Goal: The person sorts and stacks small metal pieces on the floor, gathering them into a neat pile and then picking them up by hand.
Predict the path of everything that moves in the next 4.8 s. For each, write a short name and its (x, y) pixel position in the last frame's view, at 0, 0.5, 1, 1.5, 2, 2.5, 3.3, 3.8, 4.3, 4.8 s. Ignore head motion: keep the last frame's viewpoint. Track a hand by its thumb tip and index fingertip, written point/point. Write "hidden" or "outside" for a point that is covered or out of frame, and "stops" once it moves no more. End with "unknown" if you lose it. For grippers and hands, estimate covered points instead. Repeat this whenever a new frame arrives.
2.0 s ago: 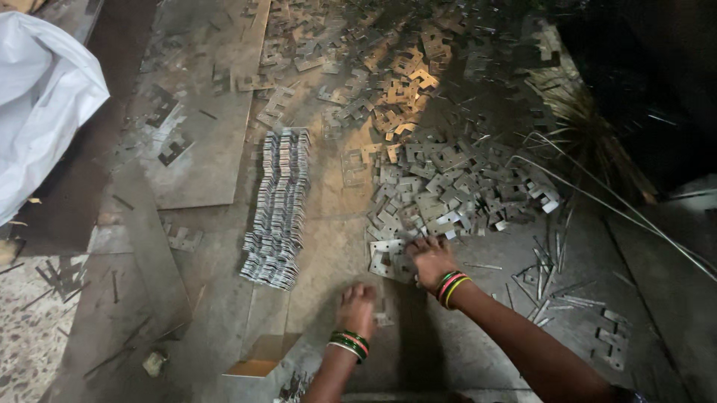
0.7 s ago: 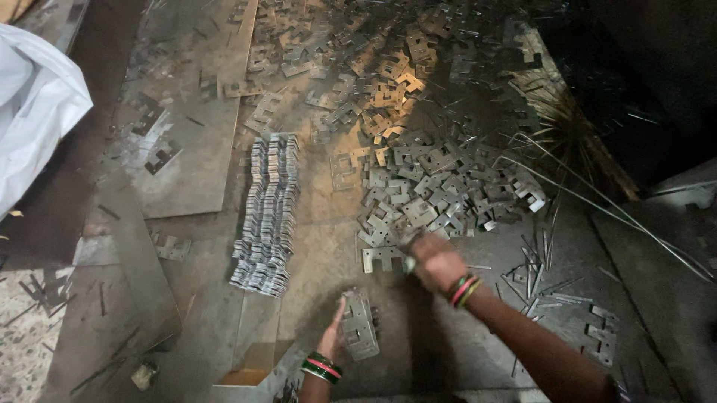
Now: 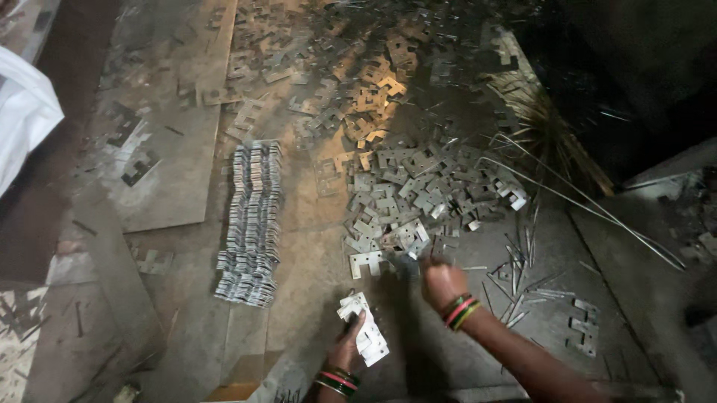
handful of notched metal plates: (363, 328) (377, 333) (372, 328) (369, 333) (370, 335) (366, 333) (358, 345) (356, 346) (351, 351) (351, 360)
E-shaped metal plate: (367, 263) (367, 263) (367, 263) (367, 263) (367, 263) (367, 263) (367, 263) (378, 273) (373, 291) hidden
left hand: (361, 321)/(362, 313) (372, 319)/(377, 309) (354, 309)/(381, 313) (346, 307)/(379, 317) (362, 315)/(372, 312) (342, 317)/(358, 314) (339, 329)/(358, 324) (324, 330)/(350, 320) (328, 336)/(349, 335) (331, 347)/(349, 344)
right hand: (427, 281)/(420, 268) (460, 258)/(438, 249) (428, 280)/(421, 268) (424, 263)/(405, 262) (424, 260)/(410, 246) (410, 270)/(430, 244) (415, 283)/(423, 265) (386, 288)/(374, 272) (382, 305)/(377, 283) (381, 251)/(367, 233)

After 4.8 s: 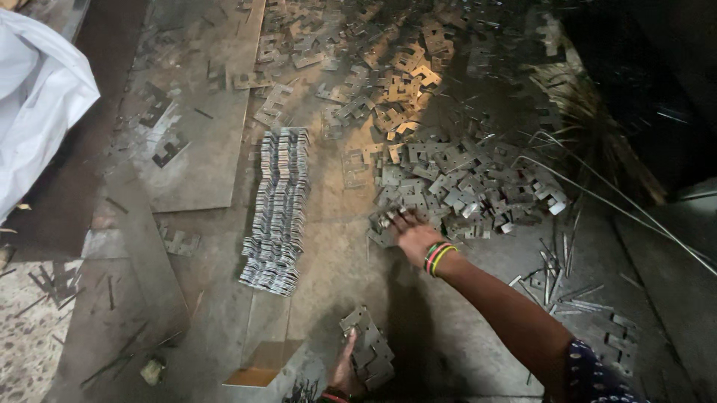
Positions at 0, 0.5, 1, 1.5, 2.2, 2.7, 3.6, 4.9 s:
handful of notched metal plates: (369, 347) (377, 345) (377, 345) (376, 346) (375, 339) (369, 338) (364, 336) (361, 325)
long bent wire rod: (627, 205) (627, 205) (627, 205) (627, 205) (627, 205) (627, 205) (645, 208) (434, 135)
left hand: (349, 332)/(367, 331) (360, 331)/(362, 317) (368, 339)/(383, 330) (360, 329)/(375, 323) (365, 343)/(350, 322) (333, 329)/(351, 320) (342, 313)/(360, 314) (336, 296)/(361, 298)
right hand: (407, 242)/(394, 223) (416, 309)/(394, 296) (406, 245)/(412, 209) (422, 268)/(427, 244) (411, 302)/(399, 292) (421, 286)/(408, 276) (621, 247)/(658, 223) (440, 157)/(449, 152)

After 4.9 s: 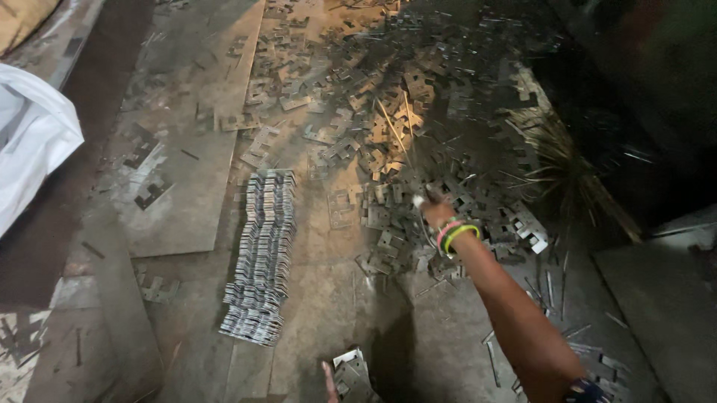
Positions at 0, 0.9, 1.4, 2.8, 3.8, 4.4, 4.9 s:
handful of notched metal plates: (353, 377) (371, 380) (370, 381) (370, 381) (372, 377) (386, 388) (392, 371)
long bent wire rod: (417, 185) (495, 289) (464, 330) (427, 270) (459, 304) (571, 324) (515, 312)
heap of loose metal plates: (446, 227) (453, 243) (447, 248) (431, 268) (430, 267) (431, 274) (431, 274)
left hand: (326, 346)/(352, 347) (344, 349)/(370, 354) (350, 347)/(375, 351) (332, 350)/(362, 342) (334, 348)/(345, 341) (384, 369)/(384, 357) (349, 336)/(383, 329)
right hand: (424, 202)/(433, 196) (488, 293)/(497, 265) outside/(500, 377) (458, 333)/(465, 300) (532, 397)/(527, 358) (586, 392)/(599, 374) (512, 253)/(512, 245)

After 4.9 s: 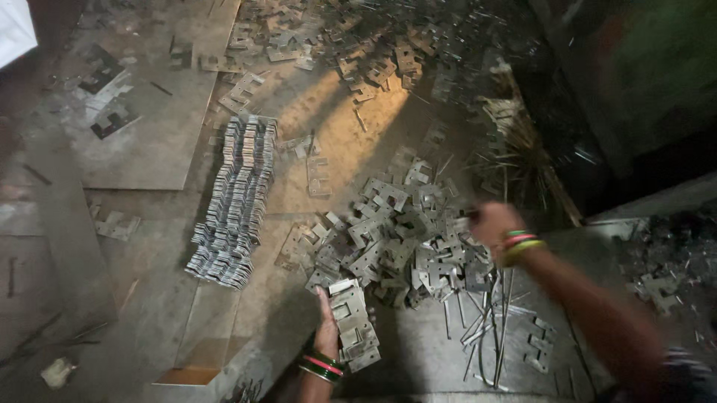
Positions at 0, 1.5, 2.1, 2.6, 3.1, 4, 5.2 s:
left hand: (316, 290)/(349, 287) (327, 302)/(350, 298) (317, 307)/(333, 296) (333, 315)/(343, 308) (322, 316)/(339, 307) (331, 321)/(342, 313) (325, 324)/(337, 316)
right hand: (475, 224)/(475, 217) (395, 268)/(376, 249) (407, 259)/(384, 254) (413, 261)/(397, 246) (393, 243)/(374, 227) (396, 263)/(413, 225) (392, 243)/(370, 238)

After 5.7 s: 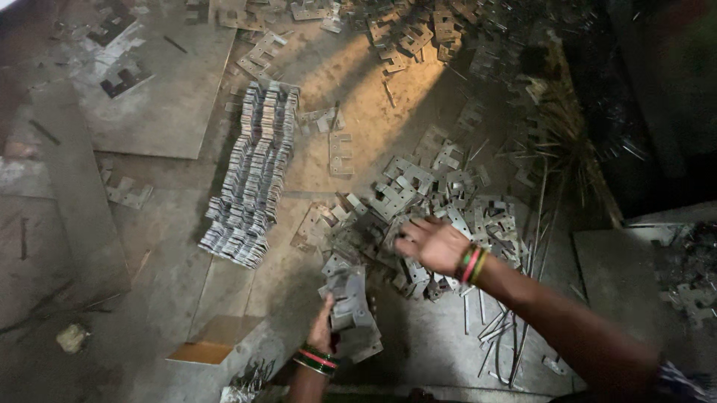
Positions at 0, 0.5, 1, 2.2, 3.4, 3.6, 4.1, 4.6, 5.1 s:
handful of notched metal plates: (353, 313) (349, 314) (367, 322) (365, 318) (376, 315) (385, 305) (411, 295) (316, 305) (248, 309)
left hand: (328, 297)/(342, 295) (334, 304)/(346, 301) (353, 299)/(363, 297) (347, 303)/(359, 300) (361, 296)/(370, 294) (365, 286)/(376, 283) (413, 270)/(425, 265) (305, 324)/(313, 288) (229, 324)/(237, 306)
right hand: (406, 246)/(397, 239) (414, 229)/(387, 229) (472, 244)/(468, 232) (467, 224)/(484, 220) (497, 240)/(501, 228) (490, 246)/(475, 234) (525, 245)/(510, 205) (369, 308)/(350, 252) (250, 328)/(255, 281)

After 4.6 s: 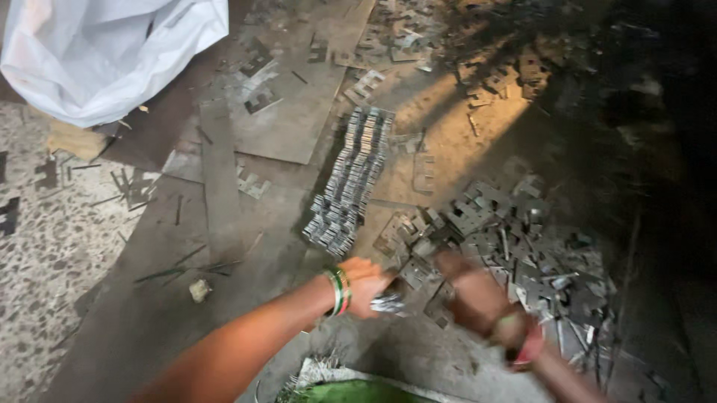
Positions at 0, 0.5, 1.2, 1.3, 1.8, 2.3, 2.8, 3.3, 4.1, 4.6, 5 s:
handful of notched metal plates: (388, 296) (326, 295) (304, 257) (304, 264) (306, 259) (306, 255) (306, 259) (306, 258) (310, 248) stops
long row of stacked metal plates: (353, 181) (353, 181) (353, 181) (353, 181) (353, 181) (353, 181) (353, 181) (353, 181) (338, 180) stops
left hand: (377, 311)/(386, 281) (310, 305)/(317, 292) (291, 274)/(269, 218) (290, 275)/(275, 220) (296, 278)/(281, 225) (299, 279)/(277, 219) (298, 279)/(272, 218) (297, 277)/(277, 220) (289, 192)/(287, 182) (288, 188)/(308, 184) (299, 197)/(311, 193)
right hand: (439, 299)/(427, 246) (327, 311)/(336, 270) (318, 280)/(345, 246) (317, 278)/(345, 245) (306, 278)/(340, 239) (311, 280)/(347, 240) (308, 292)/(344, 252) (317, 281)/(340, 245) (328, 227)/(365, 217) (328, 225)/(360, 211) (325, 222)/(362, 207)

